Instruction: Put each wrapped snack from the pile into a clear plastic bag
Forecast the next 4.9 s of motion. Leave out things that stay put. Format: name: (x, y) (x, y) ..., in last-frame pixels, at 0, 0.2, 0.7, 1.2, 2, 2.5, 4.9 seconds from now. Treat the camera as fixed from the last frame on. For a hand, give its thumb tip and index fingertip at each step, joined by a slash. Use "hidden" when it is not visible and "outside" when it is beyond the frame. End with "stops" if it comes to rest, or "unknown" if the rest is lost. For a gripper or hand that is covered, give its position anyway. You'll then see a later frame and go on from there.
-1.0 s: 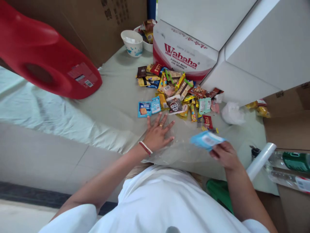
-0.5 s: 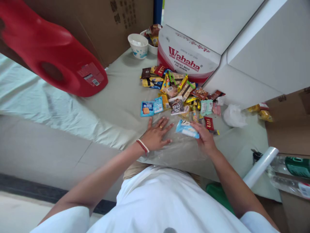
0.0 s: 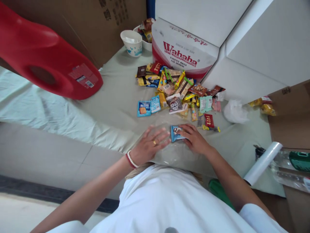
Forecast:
light blue snack packet: (178, 133) (181, 136) (181, 136) (181, 136) (180, 136) (184, 136) hidden
clear plastic sheet: (177, 145) (177, 145) (182, 139) (180, 131) (179, 136) (189, 137) hidden
left hand: (159, 147)/(170, 141) (158, 169)/(168, 159) (161, 133)/(160, 136) (166, 127)/(159, 112) (166, 130)/(163, 131) (183, 142)/(185, 137) (148, 139)/(153, 138)
right hand: (185, 140)/(178, 134) (191, 157)/(188, 142) (204, 140)/(202, 141) (185, 117)/(184, 108) (183, 147)/(173, 143) (200, 139)/(201, 135) unknown

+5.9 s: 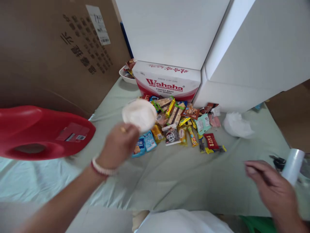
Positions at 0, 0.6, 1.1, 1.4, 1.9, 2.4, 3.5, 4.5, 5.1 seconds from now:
white patterned paper cup: (139, 116) (177, 180) (184, 171) (193, 177) (284, 140) (279, 100) (278, 103) stops
small white plastic wad: hidden (172, 190) (238, 121) hidden hidden hidden hidden hidden hidden
crinkled clear plastic sheet: (216, 111) (216, 111) (216, 111) (216, 111) (216, 111) (216, 111) hidden (174, 164) (189, 177)
left hand: (138, 133)/(140, 134) (161, 190)/(167, 177) (172, 189)/(180, 186) (185, 195)/(190, 197) (169, 183)/(172, 179) (147, 187)/(149, 183) (148, 188)/(151, 184) (168, 172)/(166, 175) (176, 190)/(171, 186)
right hand: (252, 172)/(247, 167) (178, 194)/(172, 188) (236, 115)/(241, 117) (242, 163)/(243, 144) (289, 145)/(291, 146) (269, 107)/(255, 104) (209, 107)/(210, 111) (180, 175)/(180, 172) (195, 173)/(199, 175)

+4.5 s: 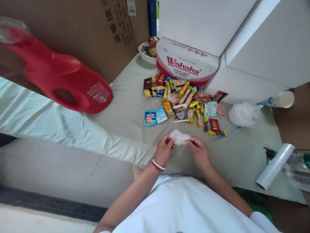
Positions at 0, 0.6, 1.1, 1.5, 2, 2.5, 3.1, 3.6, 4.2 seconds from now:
crinkled clear plastic sheet: (180, 137) (192, 147) (183, 144) (186, 145) (188, 141) (185, 137) (188, 147) (197, 138) (181, 151)
left hand: (177, 137)/(173, 142) (182, 151)/(177, 150) (186, 147)/(179, 151) (174, 141)/(170, 147) (165, 137)/(164, 135) (194, 148)/(190, 152) (175, 147)/(173, 144) (189, 132)/(183, 136) (167, 138)/(164, 135)
right hand: (186, 141)/(186, 140) (201, 139)/(202, 145) (199, 143)/(196, 137) (206, 139)/(205, 140) (212, 140)/(209, 137) (196, 167)/(189, 164) (203, 145)/(201, 146) (213, 138)/(210, 140) (210, 142)/(212, 134)

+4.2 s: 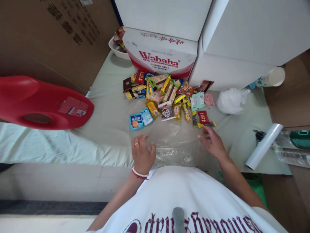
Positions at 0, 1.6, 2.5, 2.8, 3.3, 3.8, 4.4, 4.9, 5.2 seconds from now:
crinkled clear plastic sheet: (175, 144) (175, 144) (175, 144) (175, 144) (175, 144) (175, 144) (171, 153) (171, 140) (165, 135)
pale pink snack packet: (157, 98) (156, 97) (166, 127) (169, 137) (170, 134) (168, 141) (172, 142) stops
left hand: (154, 142)/(150, 138) (163, 148)/(159, 132) (150, 156)/(151, 143) (149, 160)/(149, 148) (148, 162)/(150, 150) (149, 171)/(155, 163) (148, 154)/(151, 154) (145, 146)/(146, 140) (171, 149)/(177, 142)
right hand: (198, 136)/(201, 127) (162, 105)/(157, 103) unknown

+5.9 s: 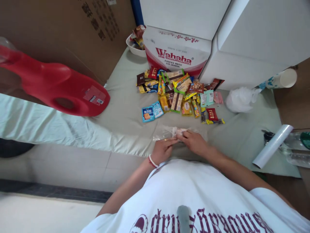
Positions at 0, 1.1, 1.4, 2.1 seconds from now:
crinkled clear plastic sheet: (177, 134) (187, 135) (191, 138) (180, 134)
pale pink snack packet: (180, 133) (186, 134) (191, 138) (180, 134)
left hand: (170, 143)/(177, 141) (183, 139)/(188, 136) (185, 142)/(189, 138) (177, 142)/(181, 138)
right hand: (183, 141)/(176, 137) (197, 134)/(191, 132) (208, 140)/(204, 140) (182, 130)/(178, 130)

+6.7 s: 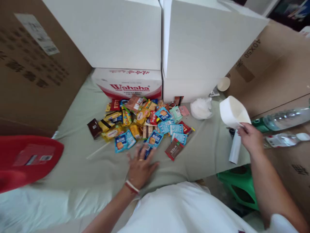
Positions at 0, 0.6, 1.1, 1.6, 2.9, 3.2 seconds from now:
white plastic bowl: (234, 113) (219, 102) stops
thin crumpled clear plastic: hidden hidden (210, 106) (216, 104) (155, 169) (166, 171)
left hand: (156, 159)/(155, 148) (149, 134)/(135, 118) (135, 154)/(125, 142) (130, 181)/(131, 179) (148, 159)/(150, 162) (159, 171)/(160, 172)
right hand: (238, 128)/(236, 125) (222, 110)/(223, 105) (211, 102)/(210, 104) (215, 106)/(209, 105) (161, 163)/(162, 162) (167, 155)/(170, 156)

